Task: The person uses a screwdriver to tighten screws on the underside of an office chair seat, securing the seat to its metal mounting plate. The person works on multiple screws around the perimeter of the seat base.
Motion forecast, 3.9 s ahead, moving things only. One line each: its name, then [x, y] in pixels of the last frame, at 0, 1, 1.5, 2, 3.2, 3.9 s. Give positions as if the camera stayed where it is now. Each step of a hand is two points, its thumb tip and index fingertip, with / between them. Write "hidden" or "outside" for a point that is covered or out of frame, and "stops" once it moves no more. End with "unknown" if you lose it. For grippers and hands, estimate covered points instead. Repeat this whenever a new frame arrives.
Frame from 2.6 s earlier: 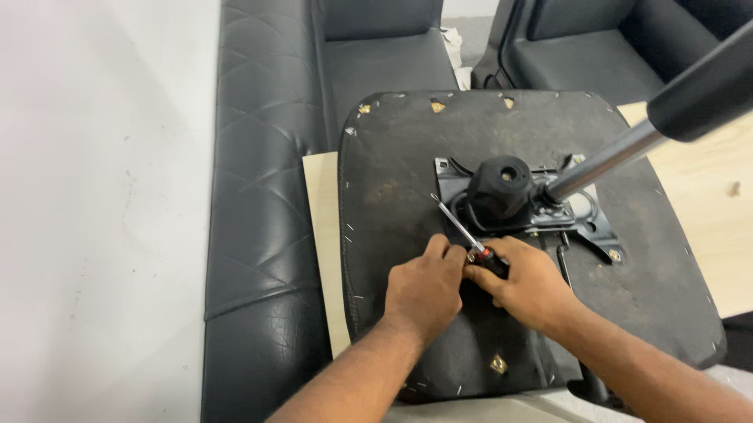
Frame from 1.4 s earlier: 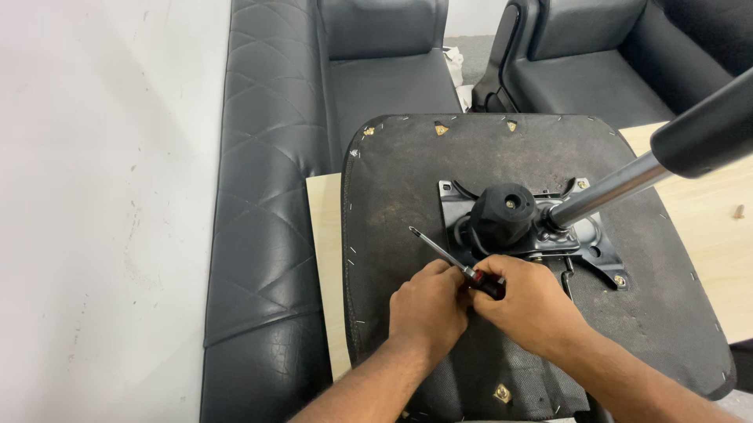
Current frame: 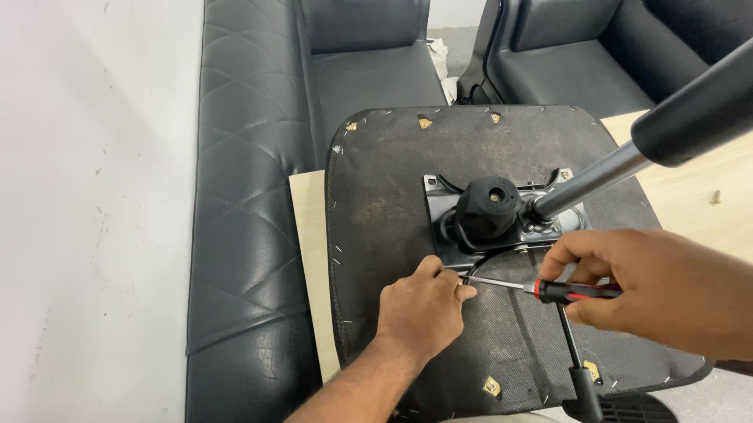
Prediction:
red and black screwdriver: [541, 290] [529, 276] [523, 280] [518, 278] [515, 248] [510, 251]
left hand: [473, 287]/[450, 289] [473, 287]/[458, 283] [469, 286]/[457, 287] [469, 283]/[457, 280] [466, 287]/[454, 277] [457, 278]/[466, 268]
right hand: [559, 318]/[550, 288] [549, 294]/[539, 278] [547, 294]/[532, 282] [548, 290]/[533, 281] [497, 259]/[504, 229] [514, 268]/[519, 236]

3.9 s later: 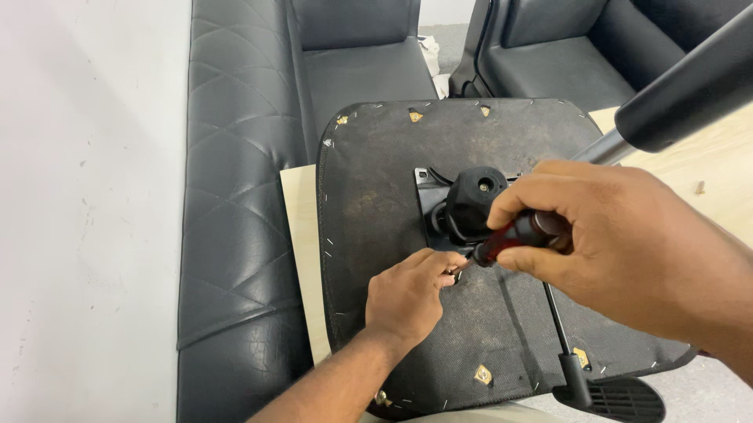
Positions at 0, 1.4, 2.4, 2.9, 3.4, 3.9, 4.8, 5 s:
red and black screwdriver: [499, 244] [501, 246] [498, 246] [503, 253] [491, 265] [486, 252] [499, 263] [500, 265]
left hand: [449, 273]/[458, 263] [460, 279]/[450, 272] [450, 282]/[450, 276] [448, 278]/[448, 271] [441, 287]/[432, 283] [442, 282]/[440, 277] [449, 284]/[443, 275] [445, 280]/[441, 274]
right hand: [503, 261]/[508, 230] [516, 243]/[523, 223] [496, 246]/[510, 223] [485, 275]/[500, 254] [463, 283]/[486, 239] [480, 257]/[497, 216] [520, 268]/[538, 264] [511, 284]/[517, 258]

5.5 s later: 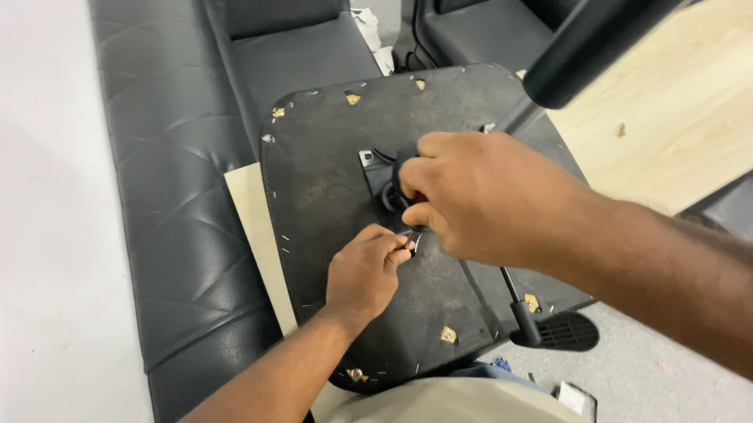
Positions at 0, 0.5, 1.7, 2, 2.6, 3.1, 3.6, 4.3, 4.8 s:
red and black screwdriver: [414, 207] [431, 208] [431, 211] [437, 205] [428, 204] [423, 196] [420, 190] [426, 194] [428, 202]
right hand: [415, 221]/[434, 204] [456, 217]/[446, 197] [442, 198]/[487, 199] [443, 204]/[435, 173] [432, 205]/[416, 183] [415, 201]/[398, 169] [404, 189]/[393, 162] [440, 183]/[453, 178] [444, 188]/[453, 177]

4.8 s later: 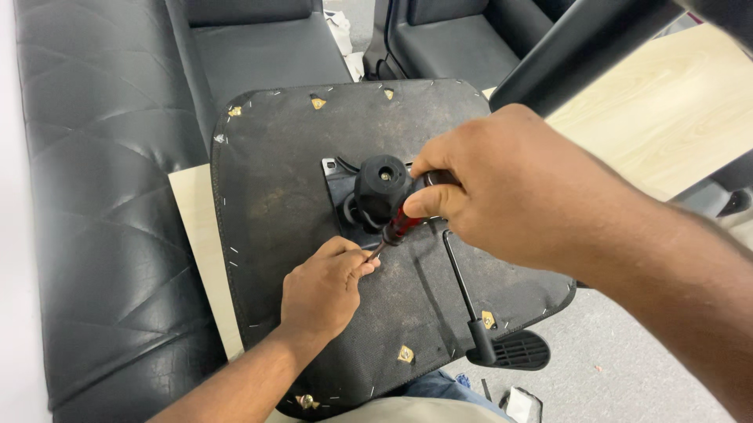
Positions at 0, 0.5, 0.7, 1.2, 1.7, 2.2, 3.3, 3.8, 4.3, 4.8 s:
red and black screwdriver: [401, 223] [408, 229] [405, 245] [410, 236] [407, 233] [407, 238] [404, 216] [409, 230] [394, 236] [400, 225]
left hand: [368, 261]/[371, 265] [364, 261]/[369, 265] [361, 263]/[371, 263] [374, 262]/[371, 258] [373, 260]/[370, 256] [376, 266]/[371, 265] [353, 262]/[369, 258] [370, 265]/[369, 258] [367, 265]/[367, 262] [376, 259]/[378, 261]
right hand: [420, 211]/[429, 198] [404, 253]/[410, 233] [419, 255]/[411, 248] [383, 254]/[373, 212] [414, 240]/[432, 224] [395, 228]/[407, 206] [416, 221]/[399, 175] [425, 211]/[468, 229] [401, 252]/[422, 237] [409, 233]/[412, 218]

